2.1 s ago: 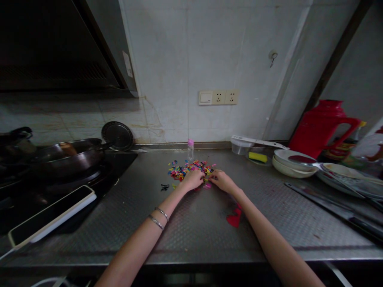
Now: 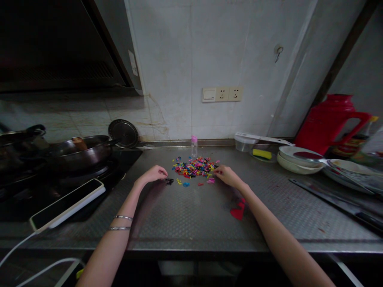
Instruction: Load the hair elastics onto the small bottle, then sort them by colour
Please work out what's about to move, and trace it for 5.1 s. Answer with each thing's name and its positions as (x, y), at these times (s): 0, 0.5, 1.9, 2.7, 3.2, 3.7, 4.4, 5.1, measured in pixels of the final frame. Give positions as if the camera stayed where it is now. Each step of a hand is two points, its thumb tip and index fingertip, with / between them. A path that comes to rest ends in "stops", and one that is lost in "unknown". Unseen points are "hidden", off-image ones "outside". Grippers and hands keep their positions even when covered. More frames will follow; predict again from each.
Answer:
yellow hair elastic: (211, 175) (210, 175) (187, 176) (179, 182) stops
red hair elastic: hidden hidden hidden hidden hidden (208, 173) (202, 178) (200, 184)
left hand: (167, 177)/(168, 178) (167, 176)/(168, 177) (173, 180)/(179, 181) (173, 176)/(176, 176) (175, 176)/(177, 176) stops
right hand: (216, 173)/(213, 173) (213, 174)/(211, 174) (189, 175)/(188, 176) (189, 174)/(187, 175) (206, 174)/(204, 176) (208, 174)/(207, 175) (205, 176)/(203, 178) (209, 173)/(206, 174)

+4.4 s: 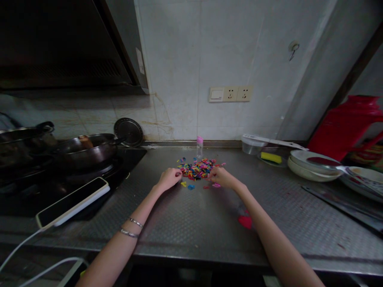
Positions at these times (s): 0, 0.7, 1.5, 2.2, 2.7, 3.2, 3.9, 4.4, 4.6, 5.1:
blue hair elastic: hidden hidden (210, 174) (194, 180) (192, 186) (192, 186) hidden hidden hidden hidden
red hair elastic: hidden hidden hidden hidden hidden hidden (194, 174) (205, 184) stops
left hand: (182, 175)/(183, 176) (182, 175)/(183, 176) (181, 175)/(183, 175) (181, 174)/(182, 175) (180, 175)/(182, 175) (183, 177)/(185, 177) (193, 176)/(194, 178) (202, 183)/(205, 186) (204, 183)/(206, 186) (191, 170)/(192, 172)
right hand: (211, 179)/(209, 180) (215, 176)/(212, 177) (215, 176)/(210, 175) (197, 180)/(193, 179) (198, 179)/(194, 179) (206, 172)/(203, 172) (212, 173)/(209, 173) (211, 175)/(207, 174) (211, 175)/(209, 175) (217, 172)/(214, 174)

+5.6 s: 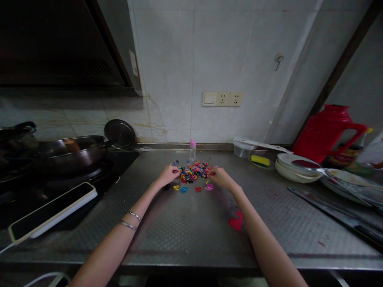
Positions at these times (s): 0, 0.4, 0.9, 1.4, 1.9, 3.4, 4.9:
pink hair elastic: hidden (197, 175) (199, 175) (213, 182) (210, 186) hidden hidden
black hair elastic: hidden hidden (190, 175) (182, 174) (166, 180) (167, 185) hidden
left hand: (180, 173)/(181, 175) (194, 180)/(195, 174) (191, 178)/(192, 178) (183, 174)/(183, 176) (165, 180)/(167, 181) (179, 169)/(179, 169) (180, 176)/(182, 178)
right hand: (210, 176)/(207, 178) (198, 176)/(195, 177) (200, 177)/(196, 178) (217, 183)/(213, 185) (212, 179)/(208, 181) (181, 179)/(179, 183) (199, 176)/(193, 177)

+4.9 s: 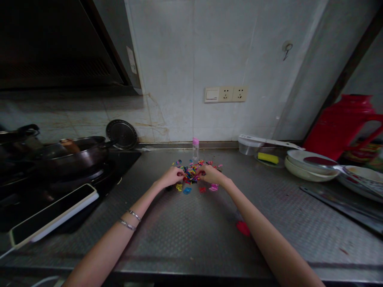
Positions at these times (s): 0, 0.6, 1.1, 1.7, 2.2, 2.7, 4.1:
pink hair elastic: hidden (197, 175) (198, 175) (214, 182) (214, 186) hidden hidden
left hand: (183, 176)/(185, 178) (179, 178)/(180, 180) (179, 185)/(179, 185) (181, 178)/(180, 181) (180, 175)/(180, 177) (180, 175)/(180, 177) (185, 182)/(186, 182)
right hand: (202, 175)/(197, 177) (199, 177)/(195, 178) (199, 177)/(197, 179) (218, 180)/(214, 181) (222, 176)/(218, 177) (223, 178)/(218, 180) (202, 177)/(200, 179)

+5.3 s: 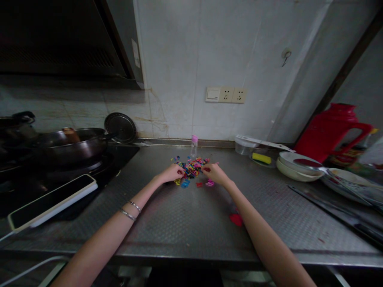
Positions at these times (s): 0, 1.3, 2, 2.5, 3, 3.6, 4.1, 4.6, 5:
red hair elastic: (184, 173) (198, 180) (199, 185) hidden hidden hidden hidden hidden hidden
left hand: (183, 176)/(185, 177) (196, 181)/(196, 182) (192, 175)/(194, 177) (177, 161)/(177, 162) (170, 159)/(171, 160) (170, 159)/(171, 160) (178, 166)/(179, 166) (184, 171)/(185, 172) (182, 168)/(182, 169)
right hand: (203, 171)/(201, 173) (210, 172)/(206, 173) (209, 174)/(206, 175) (207, 171)/(204, 172) (183, 171)/(180, 171) (173, 175)/(170, 176) (197, 169)/(195, 170) (198, 175)/(200, 174) (197, 175)/(198, 176)

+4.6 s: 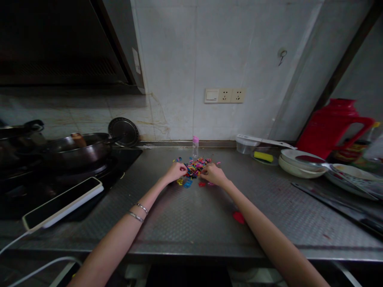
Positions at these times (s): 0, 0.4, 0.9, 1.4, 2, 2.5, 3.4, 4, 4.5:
left hand: (186, 172)/(188, 172) (184, 168)/(185, 169) (183, 169)/(184, 170) (181, 168)/(182, 170) (180, 169)/(182, 171) (182, 171)/(184, 171) (183, 173)/(184, 174) (180, 167)/(182, 166) (180, 165)/(181, 164)
right hand: (201, 175)/(202, 174) (200, 175)/(200, 176) (202, 173)/(202, 174) (205, 171)/(205, 171) (184, 175)/(183, 176) (201, 167)/(200, 168) (210, 169)/(209, 169) stops

